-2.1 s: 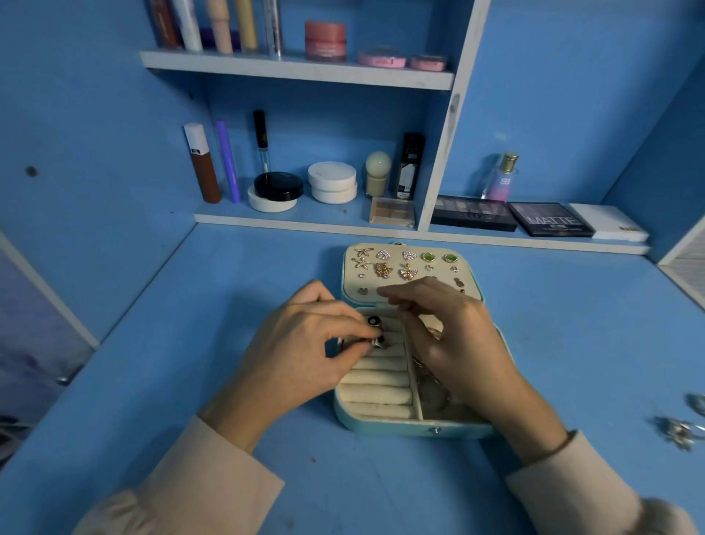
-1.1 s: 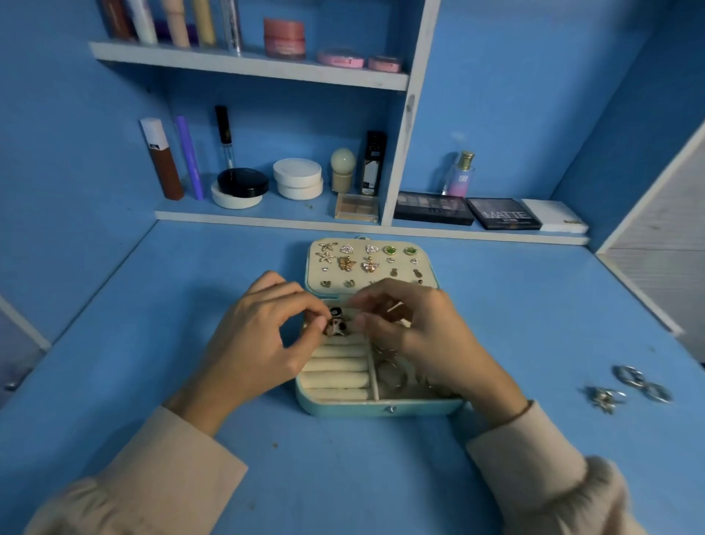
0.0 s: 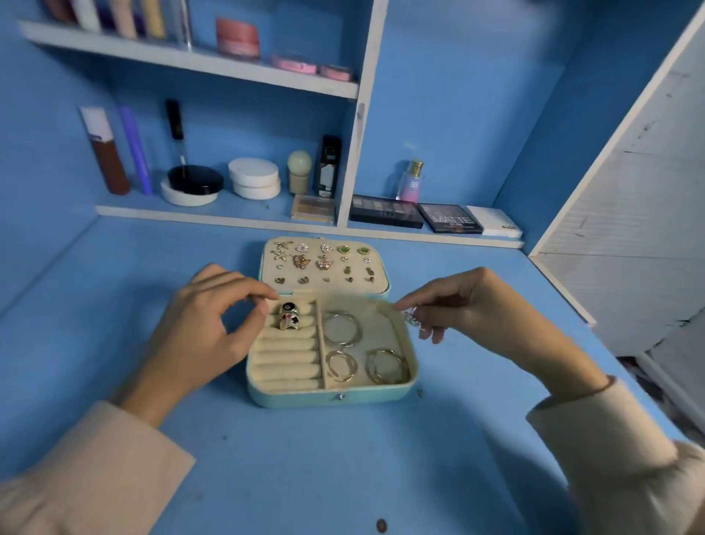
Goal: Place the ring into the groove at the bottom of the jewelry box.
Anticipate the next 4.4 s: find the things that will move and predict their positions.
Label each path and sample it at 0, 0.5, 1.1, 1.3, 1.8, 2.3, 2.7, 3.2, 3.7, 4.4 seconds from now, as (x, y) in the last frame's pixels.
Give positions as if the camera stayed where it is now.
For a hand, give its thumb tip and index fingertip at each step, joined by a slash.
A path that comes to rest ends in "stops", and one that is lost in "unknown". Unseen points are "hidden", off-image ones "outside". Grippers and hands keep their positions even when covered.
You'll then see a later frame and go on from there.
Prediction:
silver flower-shaped ring: (412, 317) (285, 290) (267, 333) (276, 335) (275, 333) (276, 333) (275, 338) (280, 344) stops
left hand: (268, 300)/(276, 300) (248, 280)/(263, 271) (246, 276)/(259, 268) (246, 276)/(259, 268) (249, 277)/(262, 269) (248, 276)/(263, 270) (249, 277)/(263, 270) (250, 277)/(264, 271) (247, 279)/(262, 273) (245, 280)/(264, 272)
right hand: (419, 316)/(396, 311) (286, 304)/(290, 291) (276, 350)/(266, 333) (280, 350)/(281, 336) (276, 344)/(287, 339) (276, 344)/(290, 341) (271, 352)/(289, 350) (277, 351)/(300, 356) (286, 322)/(294, 351) (497, 346)/(490, 331)

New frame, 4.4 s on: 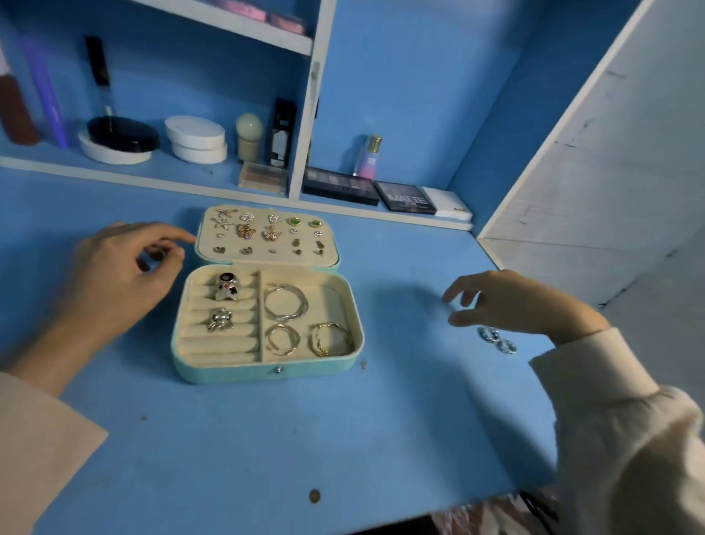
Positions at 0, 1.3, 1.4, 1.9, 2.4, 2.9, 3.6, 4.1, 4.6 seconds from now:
wide silver band ring: (489, 334) (239, 261) (239, 263) (222, 326) (213, 345) (217, 343) (221, 351) (229, 351) (229, 346)
slim silver band ring: (506, 346) (228, 254) (228, 257) (219, 248) (221, 251) (218, 253) (213, 251) (200, 245) (211, 293)
left hand: (182, 247)/(204, 239) (225, 253)/(221, 225) (227, 257)/(223, 229) (212, 248)/(212, 224) (214, 248)/(212, 225) (214, 248)/(216, 225) (211, 246)/(214, 223) (199, 243)/(202, 215) (213, 305)/(198, 281)
right hand: (444, 321)/(439, 307) (240, 266)/(223, 241) (240, 266)/(225, 243) (231, 342)/(216, 329) (235, 349)/(227, 349) (233, 350)/(235, 351) (234, 358)/(231, 365) (244, 355)/(230, 358) (217, 314)/(205, 304)

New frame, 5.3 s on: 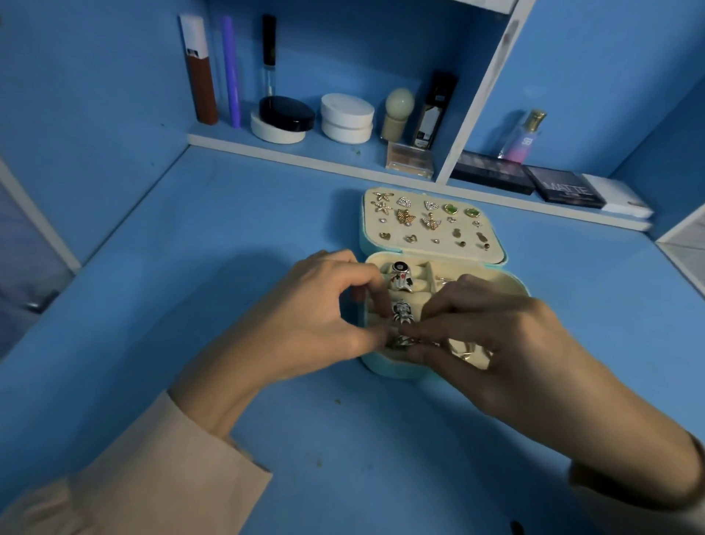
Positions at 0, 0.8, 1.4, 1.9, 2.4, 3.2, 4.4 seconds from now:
teal jewelry box: (433, 278) (433, 278) (433, 278) (433, 278) (433, 278) (433, 278) (447, 249)
wide silver band ring: hidden hidden (423, 347) (420, 346) (419, 347) (418, 327) (418, 327)
slim silver band ring: (401, 341) (391, 343) (400, 340) (396, 343) (398, 346) (380, 321) (380, 321)
left hand: (397, 337)/(391, 321) (388, 331)/(393, 302) (400, 327)/(408, 319) (407, 347)/(394, 352) (406, 346)/(413, 347) (386, 288)/(404, 279) (400, 134)/(397, 129)
right hand: (407, 352)/(390, 341) (397, 353)/(389, 351) (424, 357)/(405, 343) (426, 351)/(422, 351) (431, 351)/(423, 351) (457, 326)/(443, 324) (528, 155)/(517, 144)

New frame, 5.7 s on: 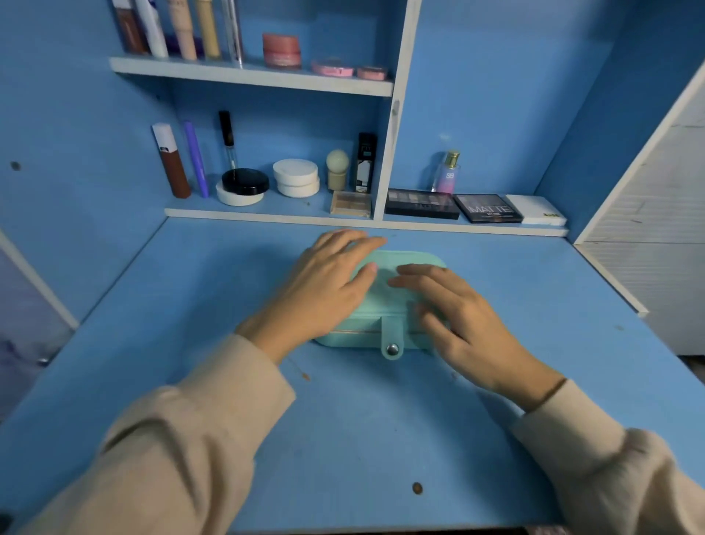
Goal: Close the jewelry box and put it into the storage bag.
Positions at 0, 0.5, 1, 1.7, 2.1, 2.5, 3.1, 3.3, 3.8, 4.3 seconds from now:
teal jewelry box: (386, 300) (378, 295) (378, 295) (378, 295) (378, 295) (378, 295) (378, 295) (378, 295) (378, 295) (496, 284)
tan tote storage bag: hidden hidden hidden hidden outside outside outside outside (278, 223) (314, 257)
left hand: (374, 257)/(383, 233) (380, 275)/(385, 241) (379, 279)/(387, 240) (378, 283)/(386, 245) (372, 289)/(385, 256) outside outside unknown
right hand: (419, 305)/(390, 286) (383, 339)/(385, 290) (382, 340)/(384, 294) (378, 341)/(384, 298) (376, 342)/(380, 310) outside outside outside (353, 347)/(330, 244) (461, 310)/(472, 230)

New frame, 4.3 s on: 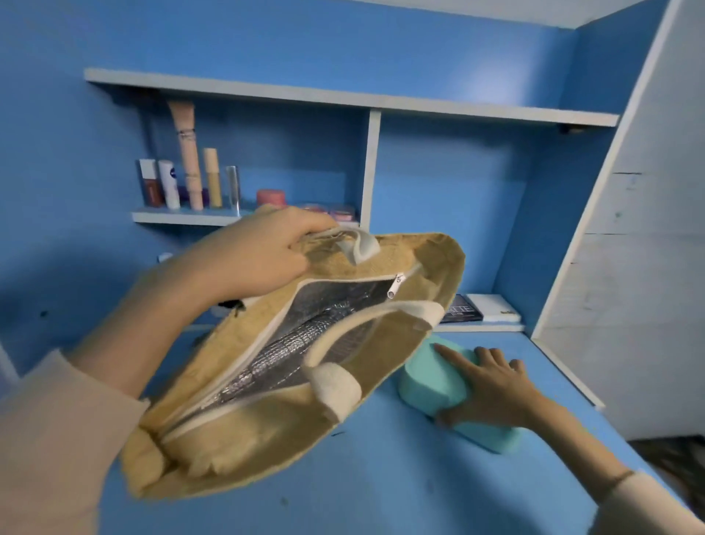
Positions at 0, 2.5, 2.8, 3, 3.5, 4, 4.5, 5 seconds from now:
teal jewelry box: (457, 392) (544, 395) (544, 395) (544, 395) (544, 395) (502, 395) (502, 375) (418, 329)
tan tote storage bag: (297, 359) hidden (364, 380) (369, 361) (315, 350) (282, 346) (287, 352) (275, 346)

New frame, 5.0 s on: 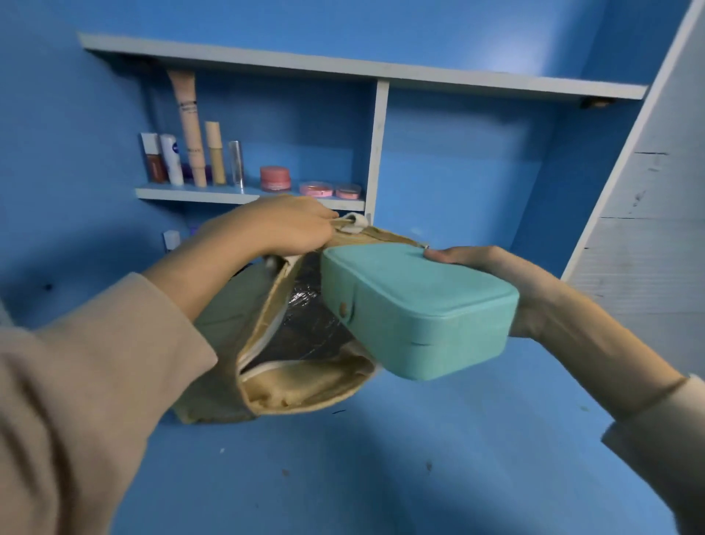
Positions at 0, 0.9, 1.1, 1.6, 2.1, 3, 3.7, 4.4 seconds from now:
teal jewelry box: (419, 307) (315, 321) (319, 321) hidden hidden hidden hidden hidden
tan tote storage bag: (281, 325) (331, 322) (330, 325) (350, 321) (369, 298) (382, 304) (379, 301) (394, 309)
left hand: (324, 227)/(329, 228) (345, 233)/(356, 235) (347, 239)/(362, 242) (238, 293)/(251, 264) (399, 205)/(396, 220) (448, 257)/(446, 260) (321, 224)/(317, 228) (280, 214)/(263, 189)
right hand: (425, 258)/(405, 269) (321, 287)/(332, 289) (418, 233)/(415, 210) (491, 264)/(491, 269) (506, 218)/(497, 237) (509, 233)/(494, 252) (529, 234)/(513, 256) (399, 411)/(411, 398)

